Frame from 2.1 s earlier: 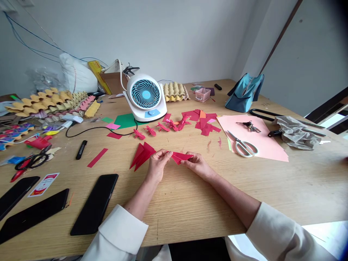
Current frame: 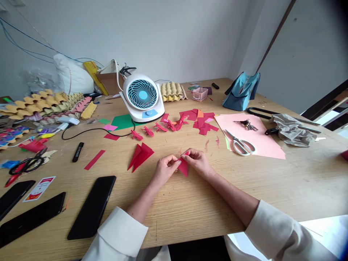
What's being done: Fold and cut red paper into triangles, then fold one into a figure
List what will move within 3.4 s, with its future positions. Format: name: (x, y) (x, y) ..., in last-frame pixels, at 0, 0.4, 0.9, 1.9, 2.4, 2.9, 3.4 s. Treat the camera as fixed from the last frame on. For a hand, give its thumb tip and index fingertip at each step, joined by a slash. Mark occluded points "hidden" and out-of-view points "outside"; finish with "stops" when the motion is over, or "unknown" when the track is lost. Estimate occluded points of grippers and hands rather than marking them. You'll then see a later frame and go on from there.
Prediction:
red folded paper triangle: (184, 166) (183, 164) (177, 157) (173, 167) (175, 160) (178, 157) (180, 161)
left hand: (181, 162)/(178, 167) (181, 161)/(181, 164) (176, 156)/(175, 160) (172, 155)/(170, 158) (172, 153)/(172, 158) (174, 156)/(173, 161) (177, 158)/(174, 164)
right hand: (182, 157)/(185, 159) (189, 148)/(191, 154) (178, 159)/(185, 166) (177, 170)/(183, 173) (178, 162)/(185, 167) (180, 160)/(186, 166) (182, 157)/(184, 161)

